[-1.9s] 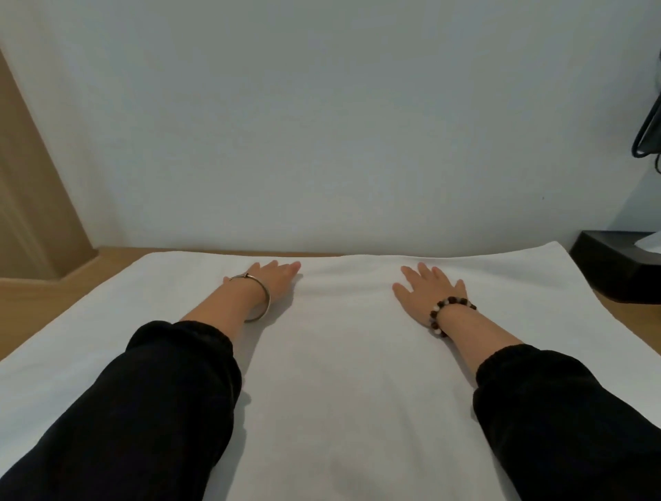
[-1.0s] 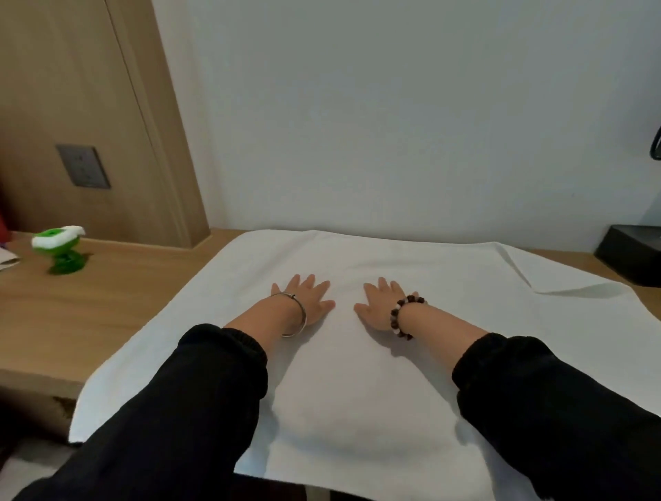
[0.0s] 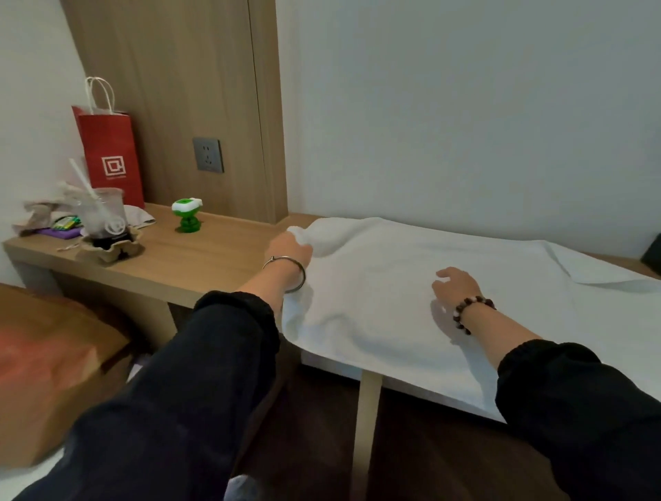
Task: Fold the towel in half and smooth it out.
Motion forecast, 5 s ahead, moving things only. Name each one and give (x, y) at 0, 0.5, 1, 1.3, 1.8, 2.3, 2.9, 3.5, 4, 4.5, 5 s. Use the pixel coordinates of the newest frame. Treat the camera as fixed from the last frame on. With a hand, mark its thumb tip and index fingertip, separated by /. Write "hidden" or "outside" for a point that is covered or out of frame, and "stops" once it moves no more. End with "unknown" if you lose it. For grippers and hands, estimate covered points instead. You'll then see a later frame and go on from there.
white towel: (439, 305) (522, 325) (428, 318) (441, 316) (452, 321) (451, 323) (460, 325) (467, 332) (452, 312) (444, 300) (459, 309)
left hand: (304, 246)/(297, 243) (496, 347)/(483, 314) (389, 301)/(373, 294) (423, 307)/(404, 281) (440, 313)/(431, 287) (441, 313)/(434, 288) (455, 319)/(451, 294) (431, 301)/(443, 296) (414, 272)/(422, 262) (382, 229)/(397, 224) (360, 244)/(387, 234)
right hand: (436, 280)/(438, 272) (551, 327)/(547, 319) (454, 297)/(459, 316) (516, 313)/(509, 298) (611, 316)/(626, 317) outside (628, 327)/(640, 309) (538, 323)/(539, 326) (503, 279)/(492, 269) (523, 252)/(512, 247) (574, 257)/(542, 239)

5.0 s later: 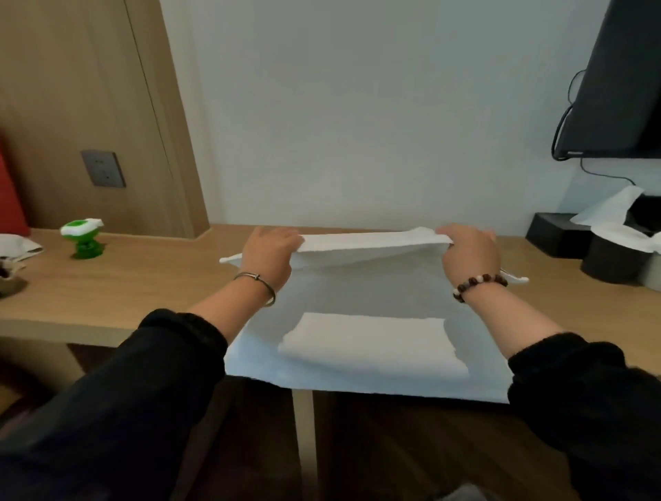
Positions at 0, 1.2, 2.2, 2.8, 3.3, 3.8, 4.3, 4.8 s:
white towel: (372, 305) (370, 276) (380, 279) (375, 279) (377, 281) (375, 282) (361, 279) (358, 278)
left hand: (271, 253)/(299, 240) (286, 268)/(307, 244) (320, 317)/(333, 306) (316, 325)/(319, 330) (319, 326)/(321, 328) (307, 335)/(298, 344) (369, 307)/(368, 293) (376, 311)/(371, 290)
right hand: (460, 244)/(435, 230) (453, 262)/(442, 253) (444, 312)/(422, 283) (373, 323)/(373, 308) (390, 333)/(378, 323) (404, 323)/(397, 309) (429, 330)/(409, 309) (478, 332)/(474, 337)

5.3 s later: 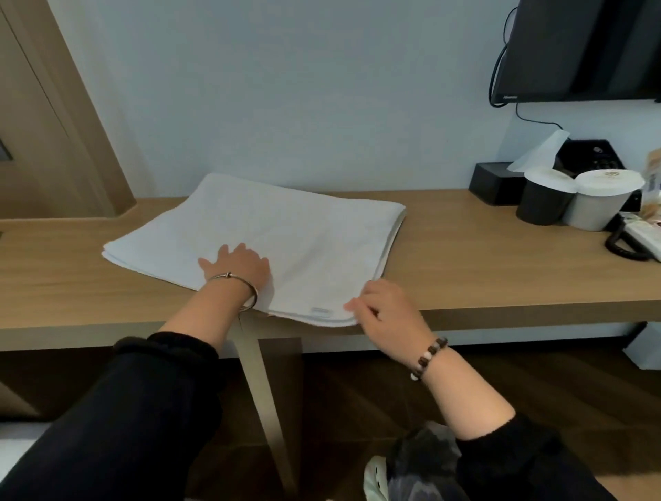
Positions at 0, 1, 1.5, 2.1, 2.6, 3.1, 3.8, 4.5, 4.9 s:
white towel: (279, 246) (265, 253) (265, 255) (266, 255) (284, 255) (303, 257) (316, 255) (357, 256) (349, 254)
left hand: (257, 258)/(255, 256) (325, 280)/(318, 253) (326, 283)/(320, 253) (310, 277)/(319, 260) (316, 267)/(318, 277) (240, 273)/(234, 253) (255, 287)/(248, 262) (290, 282)/(277, 259) (208, 254)/(217, 246)
right hand: (349, 297)/(354, 319) (348, 228)/(346, 210) (335, 237)/(339, 222) (349, 263)/(352, 246) (391, 239)/(392, 211) (354, 253)/(355, 238) (289, 268)/(289, 251) (299, 244)/(304, 234) (278, 238)/(281, 224)

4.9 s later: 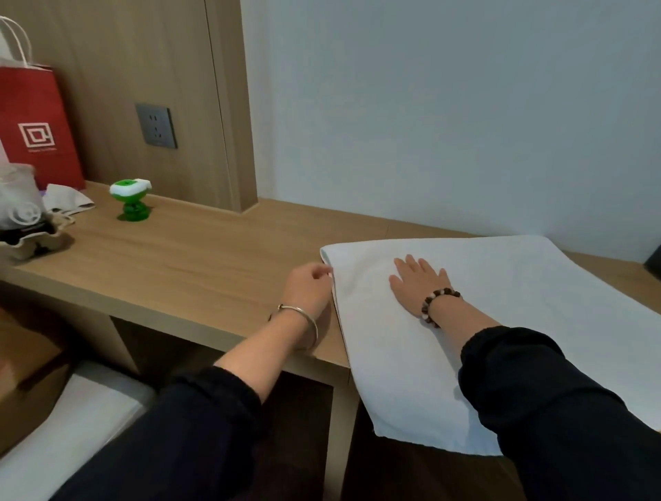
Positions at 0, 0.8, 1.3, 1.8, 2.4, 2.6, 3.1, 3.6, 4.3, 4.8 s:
white towel: (480, 320) (473, 324) (472, 327) (486, 329) (494, 332) (495, 333) (478, 341) (466, 338) (424, 328) (419, 325)
left hand: (324, 279)/(333, 271) (323, 245)/(324, 233) (362, 273)/(357, 253) (362, 271)/(361, 254) (450, 356)/(439, 319) (440, 349)/(436, 320) (395, 306)/(376, 282) (445, 336)/(446, 304) (419, 310)/(401, 284) (422, 309)/(407, 284)
right hand: (394, 275)/(397, 258) (393, 276)/(394, 258) (464, 268)/(469, 255) (433, 315)/(427, 290) (461, 314)/(456, 292) (507, 312)/(502, 302) (448, 336)/(448, 318) (536, 323)/(530, 303) (566, 321)/(574, 305) (579, 318)/(594, 303)

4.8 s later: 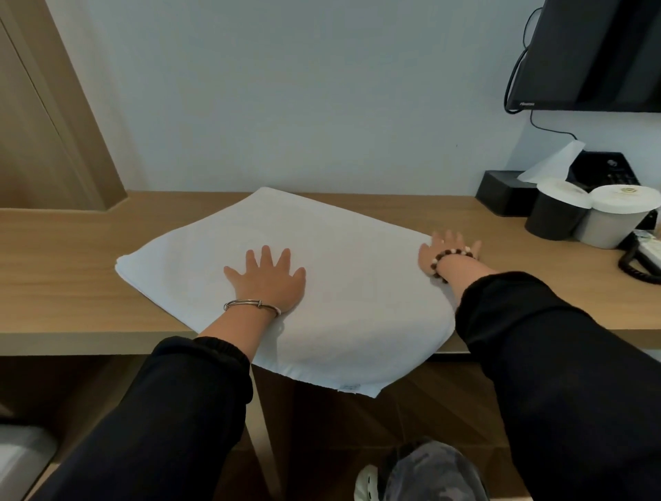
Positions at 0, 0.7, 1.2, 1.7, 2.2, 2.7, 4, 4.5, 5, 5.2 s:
white towel: (305, 281) (306, 295) (312, 296) (301, 285) (306, 290) (308, 271) (311, 291) stops
left hand: (298, 266)/(286, 247) (296, 259)/(300, 240) (262, 239)/(252, 224) (252, 218)/(244, 206) (226, 214)/(214, 204) (212, 193)/(204, 195) (262, 244)/(265, 249) (259, 251)/(256, 252) (271, 253)/(277, 247) (272, 253)/(275, 250)
right hand: (424, 245)/(436, 231) (361, 276)/(378, 294) (359, 231)/(375, 220) (316, 217)/(321, 205) (361, 207)/(371, 205) (373, 191)/(377, 198) (347, 245)/(341, 241) (353, 247)/(351, 253) (348, 251)/(348, 256) (385, 249)/(392, 261)

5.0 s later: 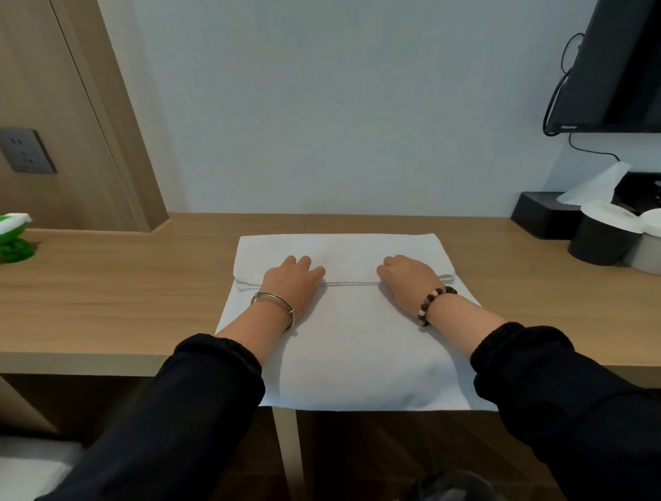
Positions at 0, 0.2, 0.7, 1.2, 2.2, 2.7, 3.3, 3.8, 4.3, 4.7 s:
white towel: (349, 315) (350, 315) (354, 314) (348, 317) (352, 317) (354, 318) (354, 316) (356, 314) (287, 309) (235, 297)
left hand: (311, 276)/(316, 270) (313, 276)/(314, 273) (309, 277)/(314, 276) (309, 278)/(316, 276) (311, 282)/(317, 273) (229, 238)/(238, 243) (250, 243)/(235, 223) (315, 277)/(308, 256) (272, 264)/(276, 238) (326, 284)/(319, 263)
right hand: (388, 275)/(387, 280) (425, 273)/(434, 286) (442, 254)/(450, 270) (386, 221)/(388, 203) (388, 251)/(402, 233) (338, 254)/(342, 237) (339, 255)/(342, 237) (365, 252)/(363, 237) (378, 253)/(397, 262) (368, 307)/(356, 289)

